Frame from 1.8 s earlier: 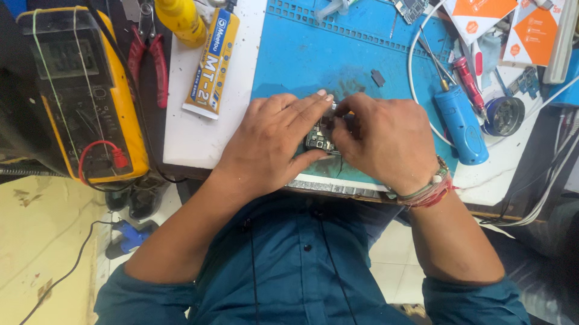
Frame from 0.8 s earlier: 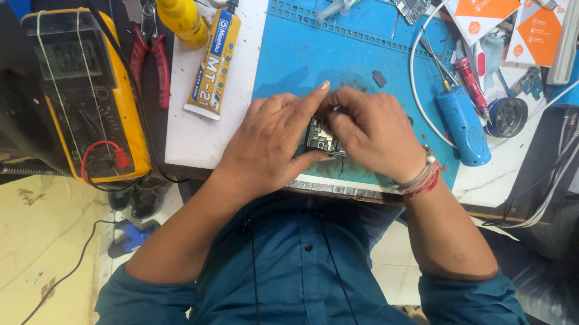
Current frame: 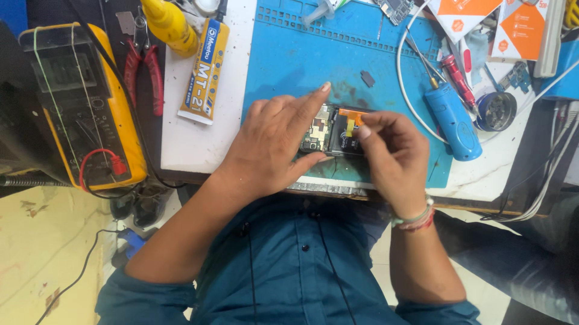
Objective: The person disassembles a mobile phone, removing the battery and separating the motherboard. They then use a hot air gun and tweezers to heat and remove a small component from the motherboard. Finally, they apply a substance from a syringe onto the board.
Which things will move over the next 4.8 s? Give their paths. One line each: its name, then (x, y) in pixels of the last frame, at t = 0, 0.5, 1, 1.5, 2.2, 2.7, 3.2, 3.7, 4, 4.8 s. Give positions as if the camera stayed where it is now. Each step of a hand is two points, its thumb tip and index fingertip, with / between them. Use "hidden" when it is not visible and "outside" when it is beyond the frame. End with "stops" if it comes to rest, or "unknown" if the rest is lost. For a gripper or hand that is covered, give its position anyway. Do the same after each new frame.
opened smartphone with battery: (348, 133) (359, 134) (360, 136) (363, 138) (359, 139) (363, 139) (362, 139) (358, 142) (369, 141) (423, 38)
phone motherboard with silver shields: (318, 129) (318, 129) (320, 134) (319, 137) (317, 140) (321, 141) (321, 140) (286, 115) (293, 123) (322, 127)
left hand: (323, 160)/(322, 84) (326, 163)/(325, 86) (326, 167)/(330, 100) (327, 169)/(330, 102) (325, 170)/(327, 102) (329, 169)/(334, 107) (334, 170)/(334, 100) (245, 102)/(295, 92) (252, 108)/(304, 101) (320, 158)/(310, 103)
right hand: (366, 129)/(365, 120) (349, 153)/(335, 132) (358, 154)/(343, 136) (346, 165)/(332, 140) (356, 158)/(333, 142) (354, 161)/(336, 145) (359, 164)/(351, 148) (354, 170)/(373, 117) (357, 162)/(389, 134) (402, 65)/(445, 50)

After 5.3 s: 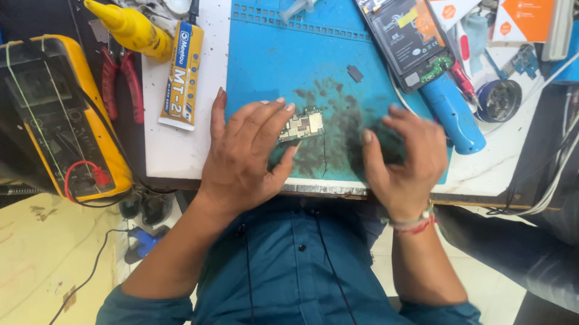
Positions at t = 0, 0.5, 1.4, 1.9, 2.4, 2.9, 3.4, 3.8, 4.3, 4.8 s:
opened smartphone with battery: (405, 36) (405, 36) (411, 27) (374, 142) (364, 141) (378, 140) (378, 140) (378, 140) (364, 143) (407, 31)
phone motherboard with silver shields: (299, 126) (307, 113) (309, 118) (297, 116) (294, 114) (294, 102) (294, 102) (294, 102) (307, 112) (301, 126)
left hand: (292, 149)/(289, 108) (292, 145)/(292, 112) (293, 141)/(288, 113) (287, 138)/(278, 108) (289, 141)/(281, 115) (345, 150)/(346, 119) (375, 120)/(374, 115) (372, 121)/(371, 116) (312, 141)/(301, 96) (292, 140)/(284, 107)
right hand: (371, 133)/(388, 121) (372, 147)/(383, 150) (390, 71)/(444, 17) (371, 175)/(400, 135) (351, 109)/(360, 90) (389, 111)/(397, 103) (394, 115)/(404, 103) (395, 117)/(402, 104) (353, 174)/(386, 131) (384, 64)/(431, 45)

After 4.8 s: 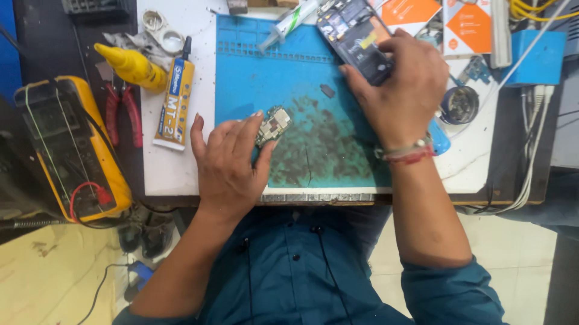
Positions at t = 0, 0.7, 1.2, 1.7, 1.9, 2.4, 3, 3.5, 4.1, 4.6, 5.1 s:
phone motherboard with silver shields: (273, 126) (296, 126) (295, 127) (292, 127) stops
blue circuit board with long thin arm: (476, 70) (476, 70) (461, 73) (423, 100) (406, 112) (358, 146) (351, 144) (353, 141) (358, 154) (343, 131) (343, 131)
orange and white packet: (468, 27) (468, 27) (469, 21) outside (486, 23) stops
left hand: (271, 144)/(259, 113) (289, 147)/(280, 115) (289, 148)/(279, 117) (290, 148)/(279, 118) (288, 148)/(278, 117) stops
right hand: (347, 70)/(383, 49) (443, 112)/(456, 100) (448, 68)/(452, 67) (545, 59)/(548, 35) (551, 86)/(559, 51) (406, 118)/(406, 108) (363, 153)/(384, 126) (348, 169)/(368, 159) (414, 180)/(420, 177) (410, 153)/(417, 148) (434, 170)/(444, 161)

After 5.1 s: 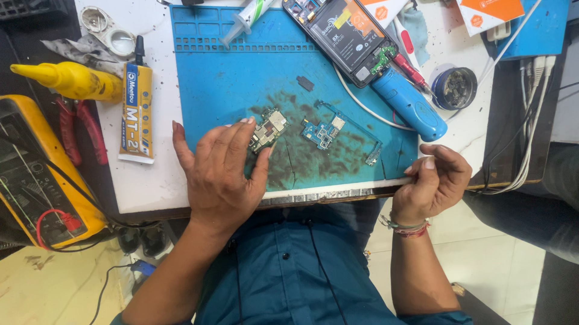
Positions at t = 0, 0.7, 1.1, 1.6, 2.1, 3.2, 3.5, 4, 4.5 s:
phone motherboard with silver shields: (268, 129) (268, 129) (268, 129) (269, 132) (269, 138) (256, 139) stops
blue circuit board with long thin arm: (328, 130) (328, 130) (328, 130) (325, 130) (449, 35) (409, 38) stops
left hand: (267, 151)/(250, 121) (266, 150)/(249, 121) (266, 150)/(250, 121) (267, 152)/(251, 123) (267, 160)/(253, 126) outside outside unknown
right hand: (432, 161)/(443, 151) (432, 165)/(444, 153) (405, 153)/(419, 146) (321, 148)/(342, 120) (456, 65)/(455, 57) (331, 156)/(336, 151) (331, 154)/(337, 149) (332, 154)/(336, 150) (339, 151)/(346, 149)

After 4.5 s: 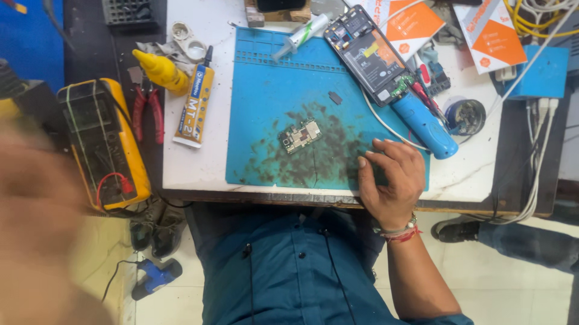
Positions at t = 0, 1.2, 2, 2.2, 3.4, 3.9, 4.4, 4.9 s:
black and yellow hot air gun: (7, 107) (38, 132) (302, 154) (318, 148) (228, 197) (238, 193) (260, 227) (254, 221)
left hand: (76, 167)/(47, 131) (49, 168)/(47, 160) (273, 234)/(269, 207) (290, 261)/(273, 224) (190, 197)/(185, 193) (257, 177)/(248, 189) (218, 255)/(216, 258) (210, 244)/(211, 249)
right hand: (363, 158)/(370, 155) (369, 156)/(378, 149) (288, 182)/(271, 164) (296, 178)/(284, 155) (401, 135)/(412, 125) (350, 172)/(354, 165) (370, 186)/(350, 163) (450, 149)/(458, 142)

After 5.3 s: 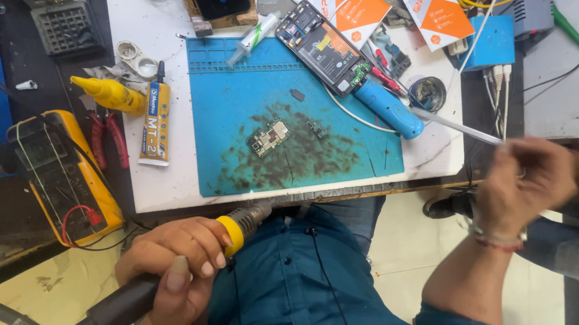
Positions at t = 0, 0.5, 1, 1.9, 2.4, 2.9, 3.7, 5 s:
black and yellow hot air gun: (223, 237) (221, 240) (222, 234) (267, 149) (290, 101) (288, 105) stops
metal tweezers: (457, 127) (367, 144) (389, 148) (372, 161) (367, 156) (363, 157) stops
left hand: (178, 275)/(188, 276) (172, 280)/(181, 281) (175, 264)/(183, 266) (256, 125)/(255, 144) (300, 49)/(288, 77) (295, 59)/(284, 88) stops
right hand: (508, 147)/(514, 149) (401, 159)/(407, 155) (388, 151)/(392, 125) (355, 143)/(360, 121) (346, 152)/(348, 140) (340, 154)/(344, 143) stops

